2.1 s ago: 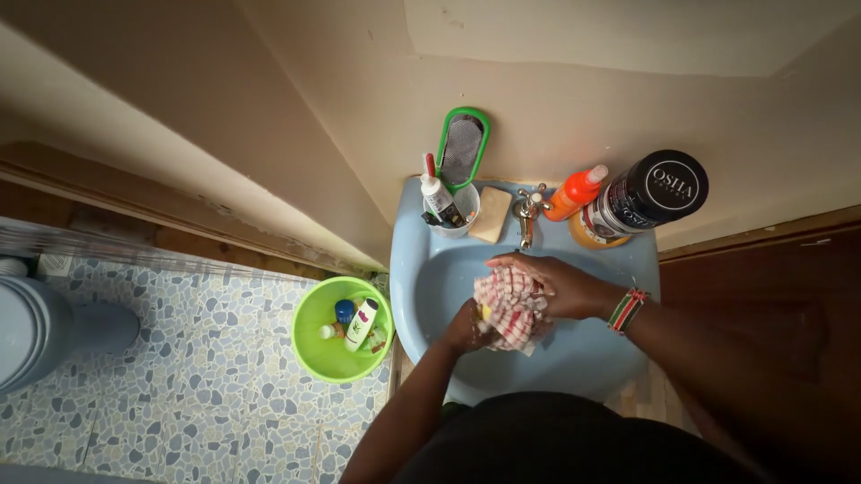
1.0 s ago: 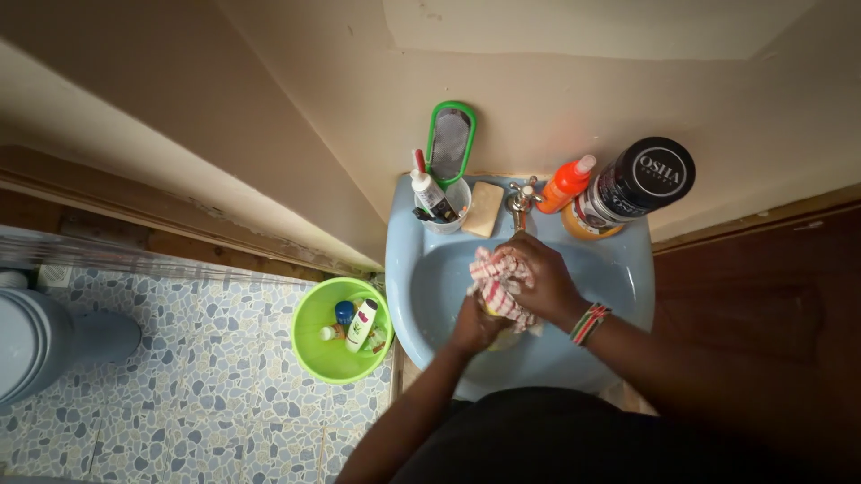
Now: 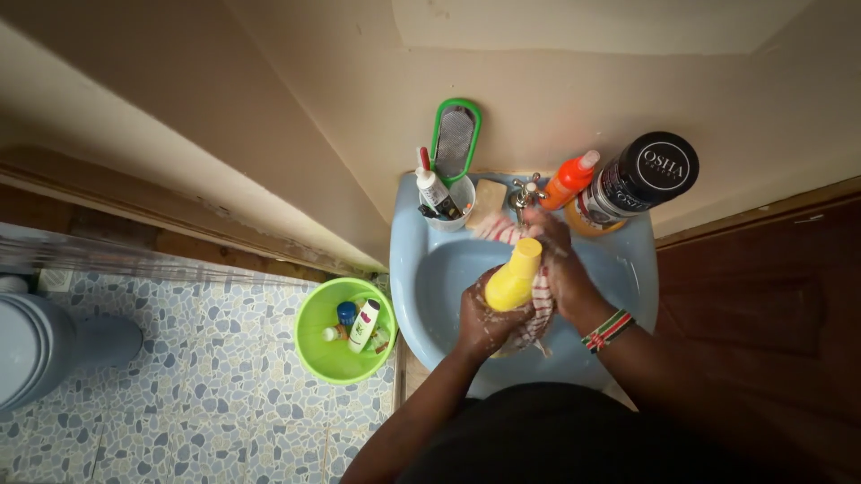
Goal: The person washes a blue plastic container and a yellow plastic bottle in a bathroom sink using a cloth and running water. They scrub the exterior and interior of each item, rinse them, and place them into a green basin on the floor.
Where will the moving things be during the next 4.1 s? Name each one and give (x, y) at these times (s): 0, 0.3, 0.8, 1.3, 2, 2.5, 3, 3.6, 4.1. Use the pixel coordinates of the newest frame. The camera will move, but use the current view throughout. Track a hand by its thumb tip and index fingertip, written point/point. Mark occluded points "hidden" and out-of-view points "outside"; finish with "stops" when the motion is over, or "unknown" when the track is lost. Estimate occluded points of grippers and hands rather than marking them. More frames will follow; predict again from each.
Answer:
yellow plastic bottle: (510, 284) (505, 286) (512, 298) (477, 268) (471, 277) (471, 293) (477, 304) (484, 312) (504, 342)
red and white checked cloth: (535, 298) (532, 300) (509, 277) (522, 277) (527, 310) (533, 330) (532, 348) (557, 317) (551, 301)
left hand: (531, 308)/(514, 270) (529, 318)/(518, 274) (537, 324)/(531, 297) (488, 277)/(490, 255) (419, 263)/(440, 249) (411, 287)/(448, 276) (409, 293)/(438, 273) (425, 279)/(465, 275) (476, 353)/(498, 333)
right hand: (542, 240)/(540, 214) (505, 305)/(513, 245) (499, 265)/(511, 246) (506, 329)/(499, 286) (530, 275)/(530, 260) (531, 268)/(515, 276) (538, 271)/(510, 279) (544, 284)/(523, 291) (544, 255)/(540, 247)

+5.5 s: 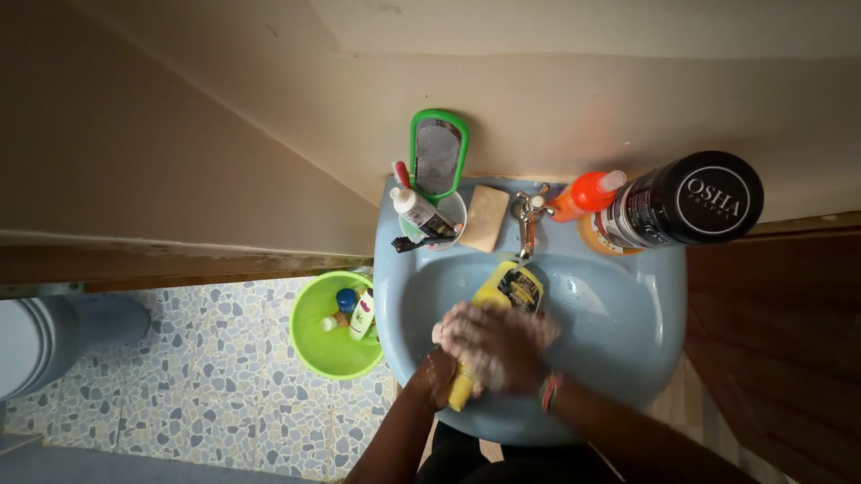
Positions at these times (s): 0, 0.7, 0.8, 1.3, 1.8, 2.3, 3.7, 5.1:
yellow plastic bottle: (500, 302) (502, 369) (500, 366) (478, 336) (501, 322) (517, 315) (515, 291) (515, 291)
red and white checked cloth: (487, 336) (520, 299) (510, 284) (519, 301) (584, 277) stops
left hand: (472, 336)/(485, 335) (477, 348)/(475, 326) (474, 355)/(478, 339) (466, 345)/(466, 334) (500, 336)/(498, 325) (500, 328)/(503, 322) (511, 302)/(533, 301) (470, 301)/(476, 295)
right hand: (469, 364)/(444, 340) (495, 310)/(490, 292) (501, 284)/(495, 279) (506, 303)/(515, 308) (524, 276)/(520, 264) (529, 258)/(518, 260) (509, 302)/(493, 295) (514, 260)/(506, 265)

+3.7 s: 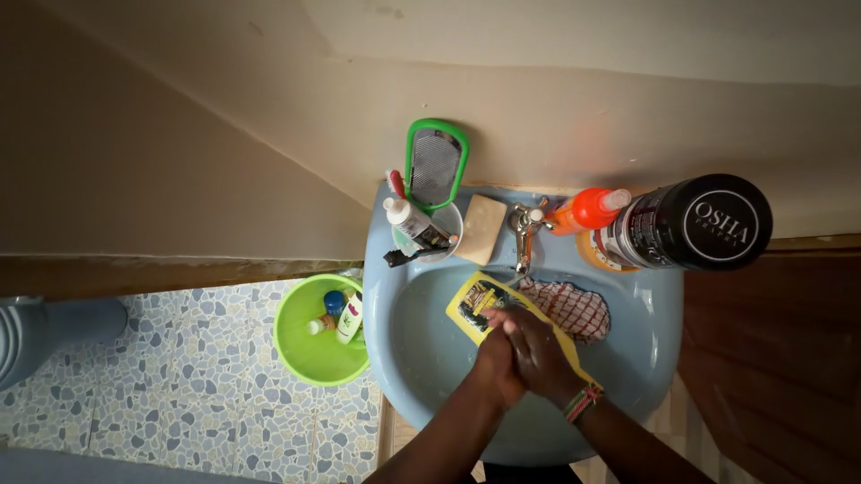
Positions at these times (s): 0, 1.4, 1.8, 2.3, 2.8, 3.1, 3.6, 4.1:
yellow plastic bottle: (504, 312) (504, 312) (504, 312) (504, 312) (526, 305) (517, 316) (519, 323) (463, 377)
left hand: (507, 316)/(529, 314) (466, 315)/(472, 308) (460, 323)/(466, 320) (461, 326)/(463, 320) (481, 294)/(483, 281) (485, 283)/(484, 277) (476, 308)/(463, 312) (442, 352)/(433, 327)
right hand: (506, 320)/(490, 311) (512, 272)/(503, 277) (483, 284)/(482, 292) (486, 284)/(485, 291) (478, 311)/(462, 307) (518, 286)/(506, 287) (507, 323)/(499, 292) (518, 269)/(500, 271)

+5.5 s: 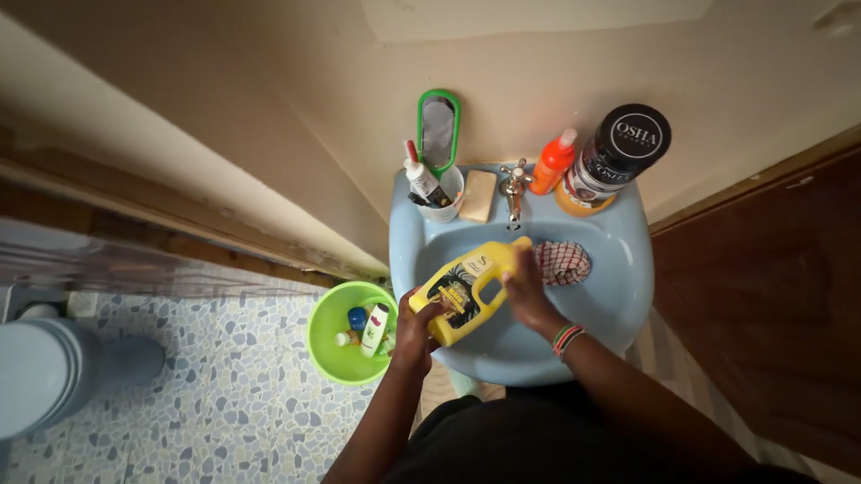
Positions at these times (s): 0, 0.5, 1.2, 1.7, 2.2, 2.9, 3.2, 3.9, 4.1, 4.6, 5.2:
yellow plastic bottle: (465, 289) (472, 300) (477, 302) (465, 305) (470, 309) (476, 320) (478, 321) (470, 318) (472, 313) (504, 291) (486, 272)
left hand: (442, 306)/(424, 288) (444, 321)/(423, 307) (469, 319)/(432, 303) (452, 329)/(421, 318) (457, 332)/(426, 321) (462, 337)/(431, 325) (460, 341)/(431, 329) (453, 338)/(426, 330) (449, 339)/(426, 329) (469, 319)/(448, 308) (455, 272)/(459, 266)
right hand: (502, 276)/(516, 247) (507, 241)/(501, 248) (494, 253)/(493, 264) (499, 248)/(489, 260) (522, 232)/(508, 232) (501, 244)/(513, 252) (513, 243)/(507, 250) (511, 249)/(499, 261) (515, 243)/(506, 252) (549, 223)/(528, 238) (507, 255)/(496, 252)

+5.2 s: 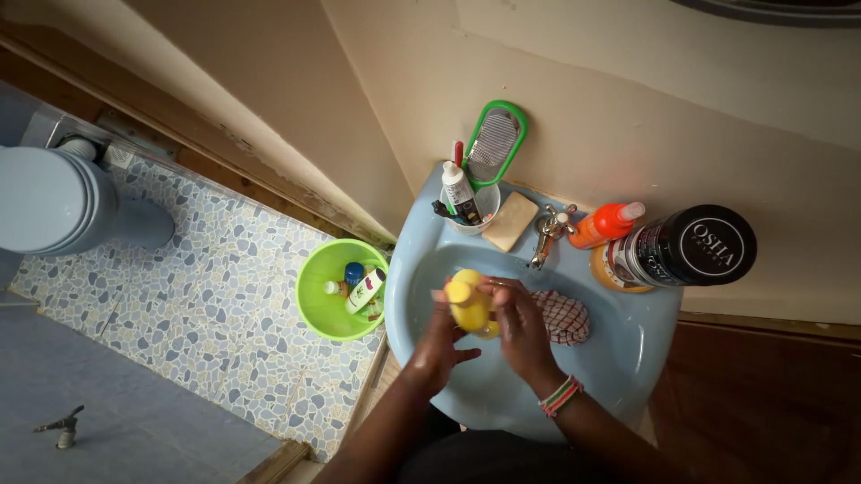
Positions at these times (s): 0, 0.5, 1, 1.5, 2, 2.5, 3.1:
yellow plastic bottle: (471, 304) (469, 286) (469, 286) (469, 286) (469, 286) (471, 291) (492, 303)
left hand: (437, 296)/(448, 284) (415, 281)/(427, 278) (419, 266)/(410, 261) (461, 266)/(472, 267) (451, 268)/(440, 253) (429, 260)/(411, 251) (447, 292)/(440, 268)
right hand: (496, 300)/(488, 289) (526, 264)/(514, 263) (521, 266)/(515, 264) (428, 329)/(420, 290) (518, 269)/(509, 267) (527, 266)/(523, 267) (460, 295)/(445, 278)

